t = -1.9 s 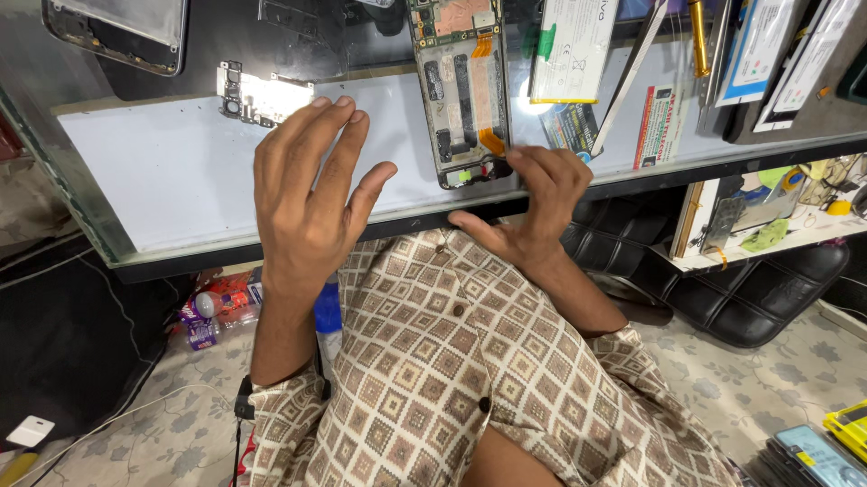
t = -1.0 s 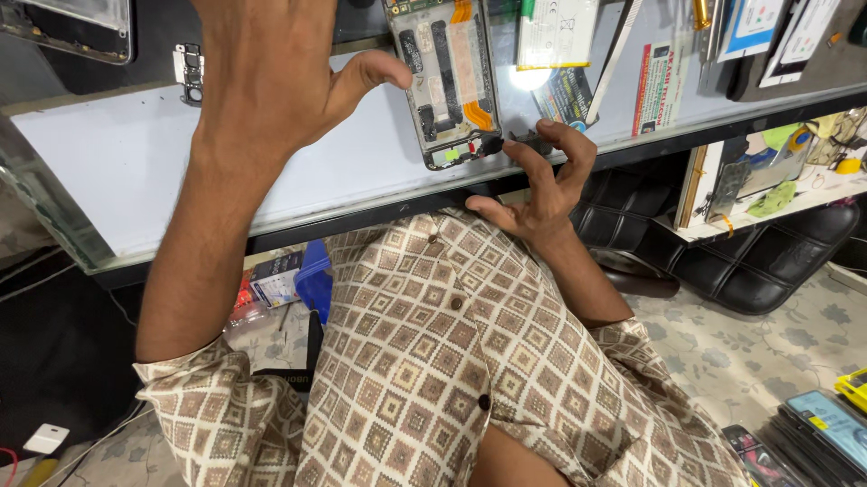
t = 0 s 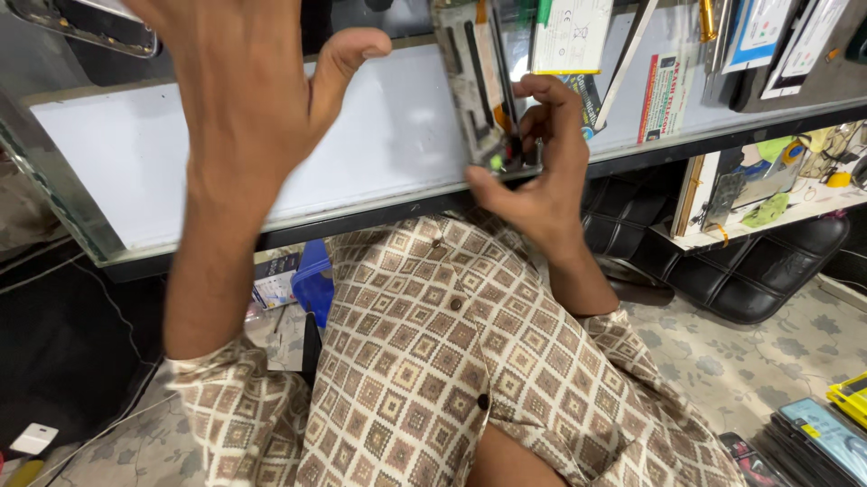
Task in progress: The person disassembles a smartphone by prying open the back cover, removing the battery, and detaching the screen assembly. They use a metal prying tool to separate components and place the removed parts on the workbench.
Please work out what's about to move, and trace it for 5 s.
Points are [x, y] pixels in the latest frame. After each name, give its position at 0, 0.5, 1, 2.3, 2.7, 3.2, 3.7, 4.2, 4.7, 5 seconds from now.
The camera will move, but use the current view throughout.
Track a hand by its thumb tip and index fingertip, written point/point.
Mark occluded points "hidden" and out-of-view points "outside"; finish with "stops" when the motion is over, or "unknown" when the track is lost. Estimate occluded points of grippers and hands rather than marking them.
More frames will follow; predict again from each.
opened smartphone with exposed internals: [485, 81] [477, 91] [480, 106] [449, 120] [437, 135] [446, 129] [439, 137] [440, 138] [427, 105] [422, 98]
left hand: [360, 64]/outside [504, 222]/[479, 160] [511, 207]/[481, 160] [335, 145]/[336, 119] [351, 143]/[335, 112] [385, 142]/[368, 132] [378, 142]/[351, 137] [378, 140]/[354, 144] [380, 123]/[324, 82] [391, 106]/[297, 55]
right hand: [472, 169]/[524, 89] [529, 195]/[487, 124] [517, 215]/[476, 149] [510, 105]/[525, 68] [504, 118]/[517, 88] [506, 125]/[514, 104] [499, 141]/[515, 119] [500, 141]/[516, 129] [487, 114]/[510, 96] [462, 101]/[519, 62]

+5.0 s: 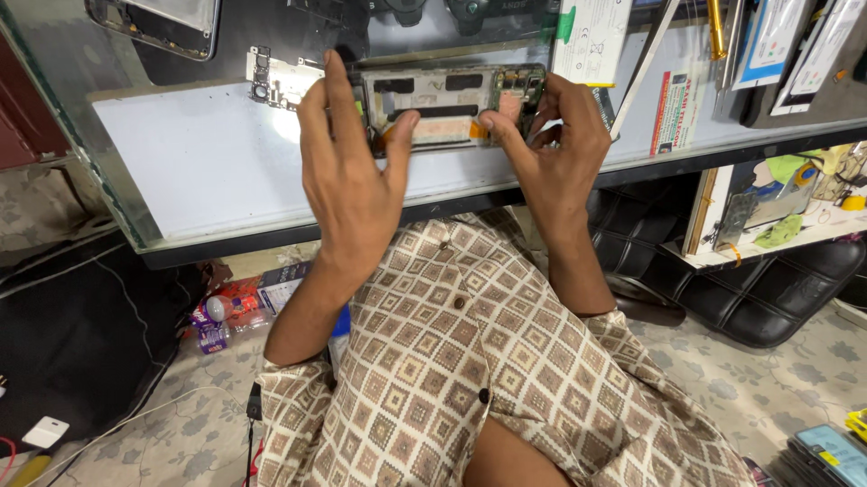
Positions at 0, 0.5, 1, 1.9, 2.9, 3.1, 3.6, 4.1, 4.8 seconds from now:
opened smartphone with exposed internals: [444, 107] [435, 98] [449, 104] [441, 111] [446, 120] [442, 119] [466, 117] [461, 121] [456, 125]
silver motherboard cover plate: [284, 80] [284, 80] [284, 80] [284, 80] [267, 80] [270, 87] stops
left hand: [414, 114]/[333, 63] [360, 119]/[337, 96] [315, 109]/[324, 84] [410, 166]/[385, 41] [344, 153]/[338, 137] [381, 151]/[368, 131] [416, 130]/[412, 122] [409, 138]/[415, 127] [383, 136]/[402, 72]
right hand: [480, 112]/[535, 78] [574, 155]/[564, 161] [485, 152]/[488, 136] [445, 164]/[445, 76] [445, 185]/[450, 98] [450, 163]/[457, 107] [475, 160]/[463, 152] [471, 163]/[460, 154] [519, 157]/[515, 144]

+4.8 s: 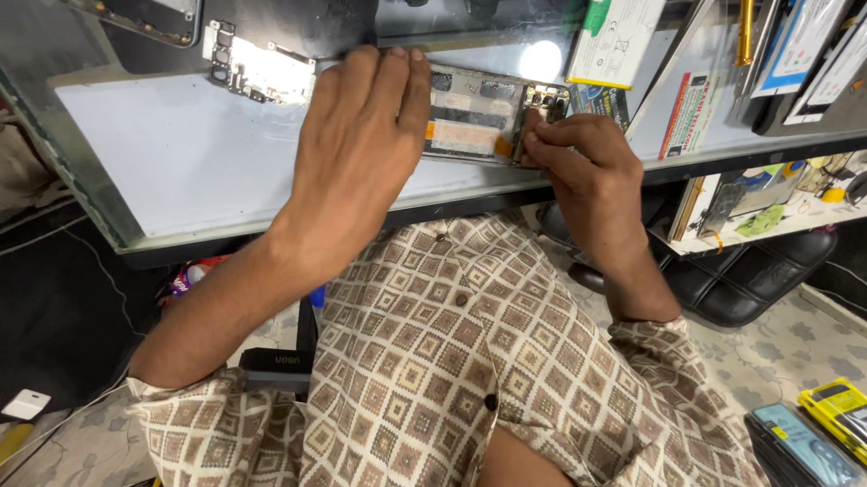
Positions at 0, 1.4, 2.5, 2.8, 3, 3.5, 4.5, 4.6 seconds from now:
opened smartphone with exposed internals: [469, 116] [474, 130] [489, 129] [534, 104] [513, 97] [505, 75] [475, 62] [476, 65]
left hand: [383, 124]/[408, 53] [418, 132]/[430, 60] [481, 189]/[472, 79] [513, 176]/[515, 111] [530, 183]/[491, 123] [476, 143]/[482, 103] [425, 175]/outside [426, 180]/outside
right hand: [532, 149]/[529, 135] [554, 138]/[561, 125] [599, 61]/[577, 66] outside outside outside [506, 170]/outside [510, 172]/outside

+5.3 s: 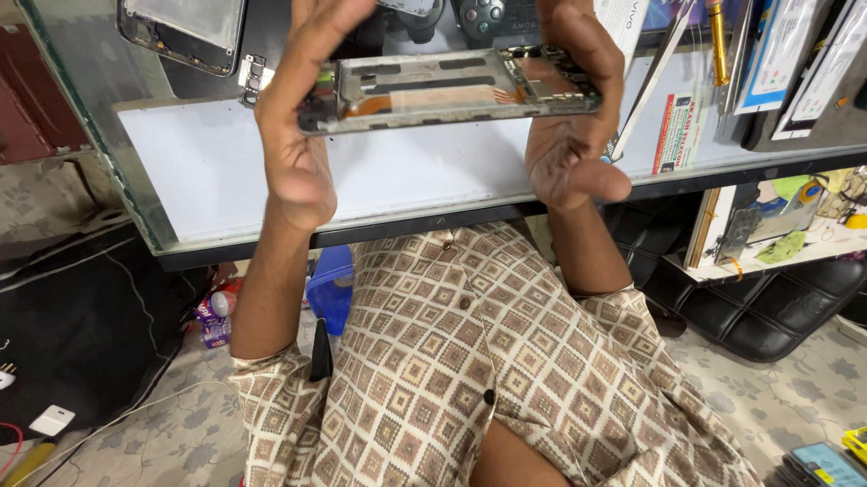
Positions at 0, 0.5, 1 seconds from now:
opened smartphone with exposed internals: [448, 89] [448, 106] [458, 125]
left hand: [297, 197]/[356, 29] [290, 254]/[285, 43] [351, 225]/[368, 71]
right hand: [629, 200]/[559, 41] [614, 242]/[608, 30] [569, 197]/[581, 69]

